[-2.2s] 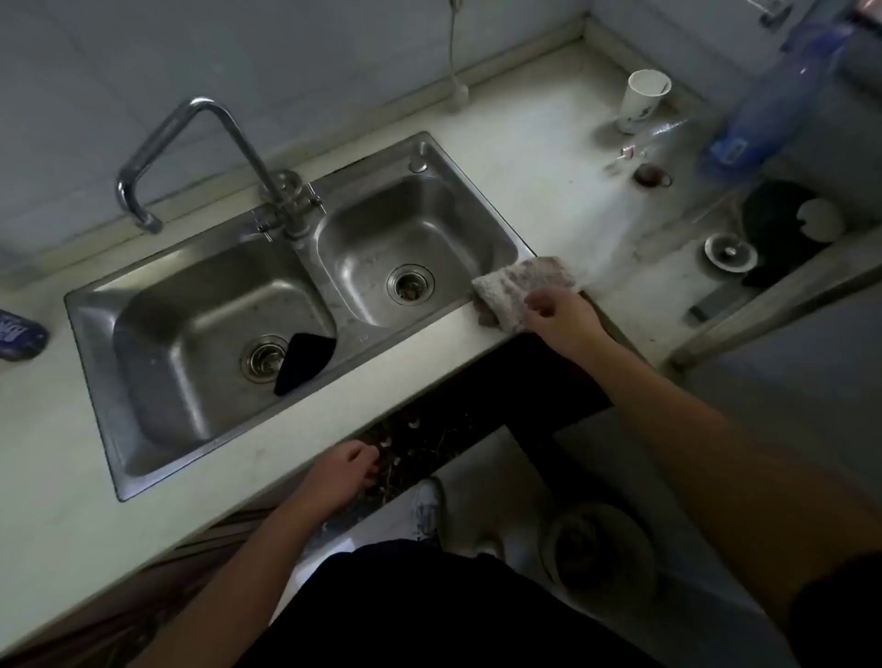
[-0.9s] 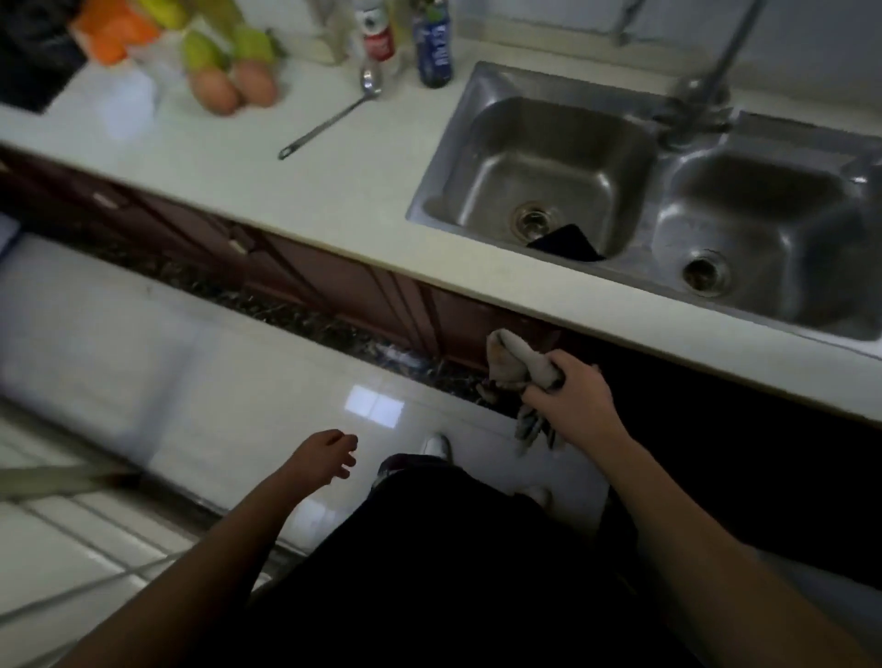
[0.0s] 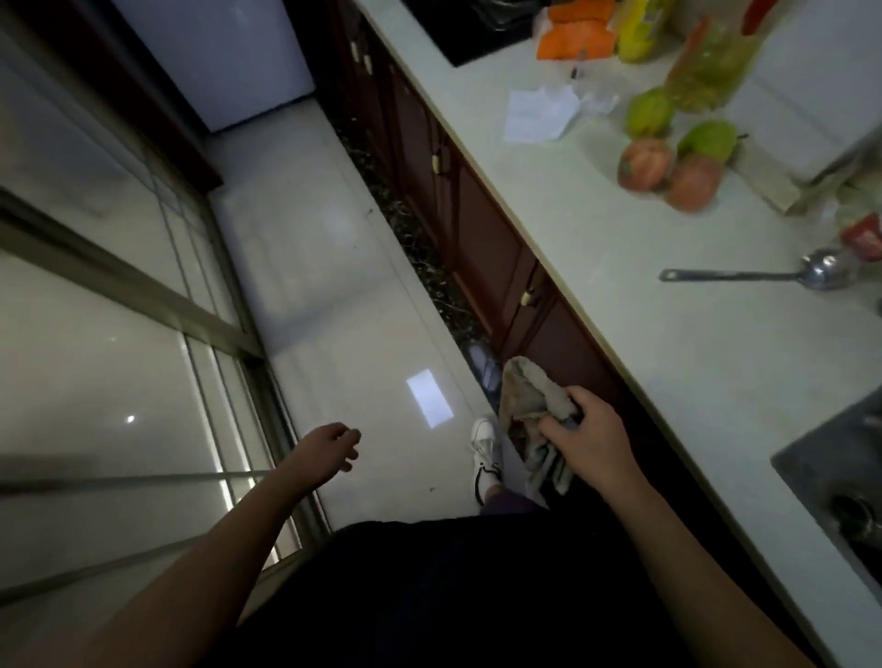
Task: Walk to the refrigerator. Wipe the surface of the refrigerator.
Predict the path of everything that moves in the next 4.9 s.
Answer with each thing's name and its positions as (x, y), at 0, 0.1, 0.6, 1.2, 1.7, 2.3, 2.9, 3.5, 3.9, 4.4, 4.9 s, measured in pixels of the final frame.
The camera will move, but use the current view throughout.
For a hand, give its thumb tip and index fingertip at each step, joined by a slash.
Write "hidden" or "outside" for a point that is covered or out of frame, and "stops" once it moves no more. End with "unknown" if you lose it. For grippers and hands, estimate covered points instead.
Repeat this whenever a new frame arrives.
gray-brown rag: (535, 409) (506, 366) (368, 236) (301, 104) (216, 19) outside outside outside outside outside outside
left hand: (354, 436)/(355, 452) (328, 436)/(332, 452) (281, 461)/(295, 464) (208, 205)/(217, 208) (170, 201)/(177, 202) (118, 36)/(125, 40) (107, 6)/(110, 5) outside outside outside outside
right hand: (541, 425)/(544, 410) (511, 378)/(516, 365) (380, 238)/(375, 230) (306, 102)/(304, 95) (222, 21)/(222, 18) outside outside outside outside outside outside

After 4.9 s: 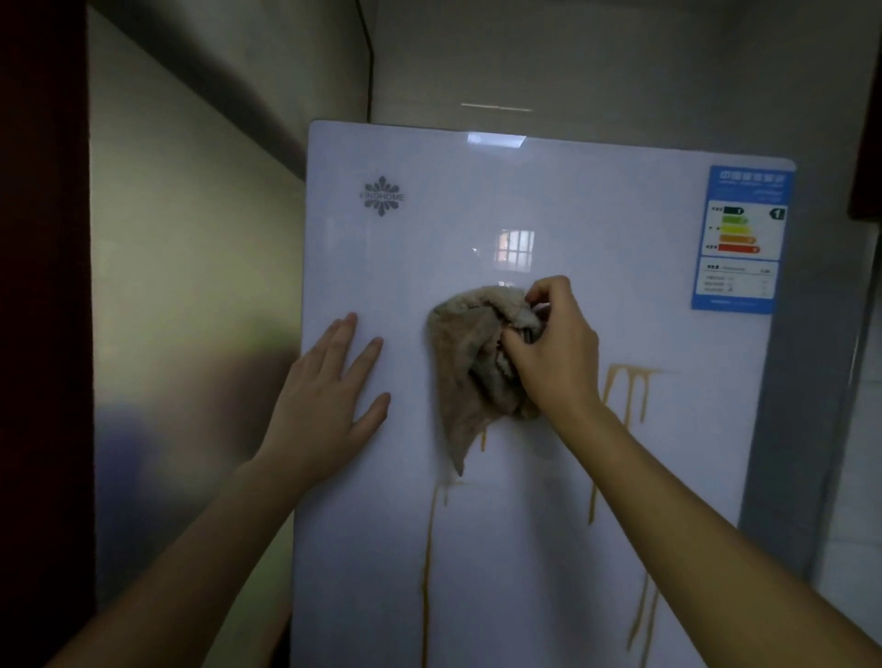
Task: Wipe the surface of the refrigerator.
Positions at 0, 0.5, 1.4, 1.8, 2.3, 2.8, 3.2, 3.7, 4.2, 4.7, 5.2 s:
gray-brown rag: (480, 358) (462, 392) (467, 392) (474, 387) (468, 353) (524, 388) (501, 429) (450, 464) (453, 395) (485, 389) (514, 387)
left hand: (385, 393)/(371, 341) (385, 396)/(371, 339) (382, 398)/(372, 334) (378, 397)/(367, 345) (382, 414)/(370, 365) (389, 418)/(371, 364) (389, 418)/(370, 363) (389, 417)/(371, 362) (388, 416)/(372, 363) (423, 385)/(412, 344) (438, 386)/(428, 342)
right hand: (503, 322)/(527, 303) (493, 359)/(483, 336) (468, 383)/(491, 351) (484, 381)/(503, 340) (468, 366)/(503, 313) (527, 400)/(561, 353) (513, 440)/(530, 391) (467, 471)/(472, 421) (458, 408)/(481, 355) (490, 405)/(514, 353) (519, 406)/(545, 354)

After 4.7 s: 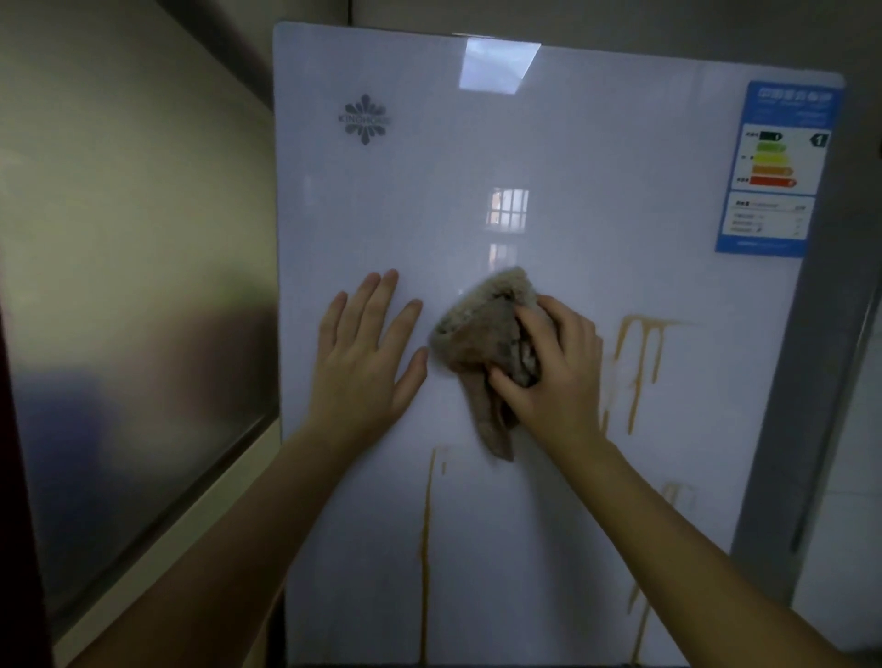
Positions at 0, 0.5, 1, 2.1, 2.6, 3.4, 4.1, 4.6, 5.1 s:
gray-brown rag: (487, 344) (519, 342) (566, 304) (618, 304) (549, 272) (456, 162) (465, 377) (465, 384) (564, 288)
left hand: (418, 341)/(405, 296) (435, 342)/(423, 294) (436, 343)/(423, 291) (436, 346)/(420, 290) (407, 326)/(395, 278) (374, 317)/(356, 255) (376, 310)/(363, 263) (384, 319)/(367, 261) (382, 319)/(365, 261)
right hand: (492, 362)/(519, 304) (524, 363)/(552, 305) (567, 322)/(606, 265) (617, 320)/(657, 265) (559, 294)/(581, 229) (468, 192)/(490, 110) (482, 379)/(480, 330) (478, 378)/(477, 329) (572, 308)/(603, 251)

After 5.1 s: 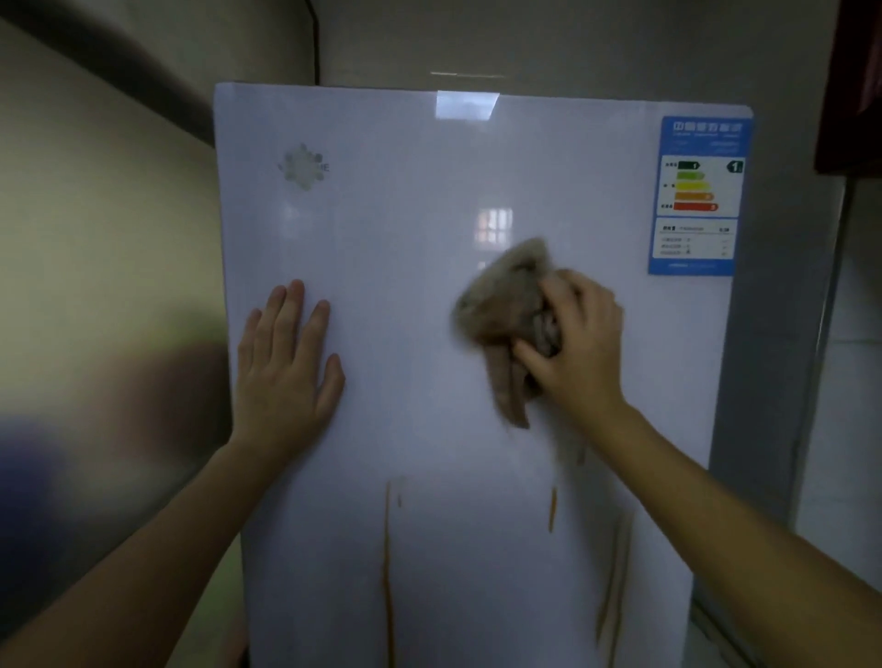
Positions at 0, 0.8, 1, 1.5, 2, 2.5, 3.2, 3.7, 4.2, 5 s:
gray-brown rag: (506, 315) (513, 483) (573, 416) (533, 573) (560, 569) (631, 457) (661, 395) (633, 422) (657, 550) (617, 553)
left hand: (331, 353)/(312, 299) (433, 373)/(428, 329) (442, 380)/(437, 333) (446, 382)/(437, 330) (449, 385)/(437, 331) stops
right hand: (514, 335)/(540, 278) (528, 484)/(527, 436) (581, 429)/(604, 374) (541, 568)/(531, 532) (578, 567)/(572, 522) (638, 477)/(660, 428) (665, 409)/(700, 367) (629, 430)/(669, 391) (641, 545)/(691, 544) (594, 546)/(640, 548)

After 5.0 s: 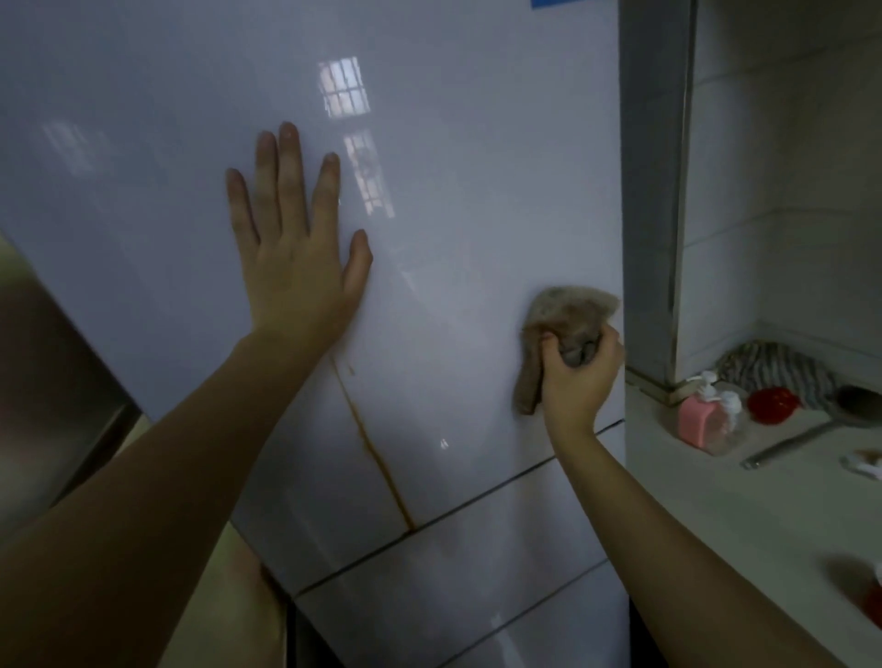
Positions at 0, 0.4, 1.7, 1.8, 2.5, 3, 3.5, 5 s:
gray-brown rag: (562, 332) (601, 345) (614, 401) (593, 407) (591, 420) (617, 397) (523, 454) (524, 366)
left hand: (355, 228)/(318, 153) (353, 228)/(319, 153) (467, 385)/(459, 342) (466, 384)/(459, 341) (467, 385)/(461, 342) (464, 385)/(459, 343) (464, 385)/(460, 343) (447, 371)/(429, 323)
right hand: (543, 334)/(579, 320) (584, 339)/(615, 340) (606, 398)/(630, 402) (578, 407)/(613, 403) (578, 418)/(613, 418) (603, 396)/(630, 396) (506, 456)/(544, 438) (520, 379)/(534, 326)

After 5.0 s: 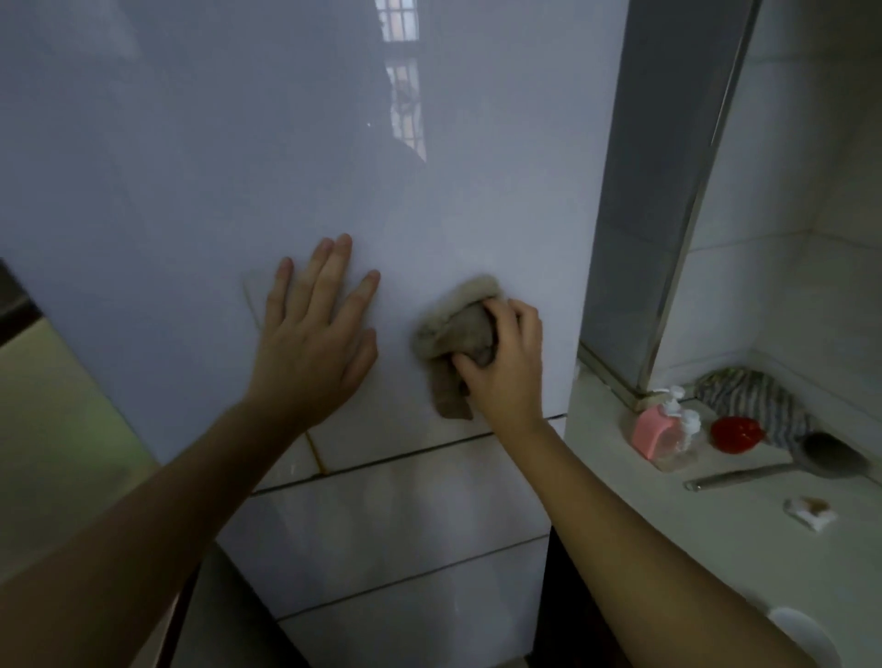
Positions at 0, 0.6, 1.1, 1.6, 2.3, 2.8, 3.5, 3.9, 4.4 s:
gray-brown rag: (459, 337) (346, 291) (252, 250) (277, 314) (281, 299) (272, 372) (305, 416) (318, 434) (287, 438)
left hand: (365, 324)/(358, 270) (155, 255)/(100, 188) (160, 326)/(119, 268) (170, 359)/(141, 299) (184, 359)/(144, 301) (205, 400)/(170, 351) (214, 437)/(179, 389) stops
right hand: (452, 350)/(480, 299) (364, 308)/(362, 245) (269, 267)/(263, 193) (302, 327)/(290, 255) (284, 313)/(302, 246) (274, 386)/(283, 323) (311, 418)/(317, 373) (316, 436)/(336, 400) (278, 436)/(321, 419)

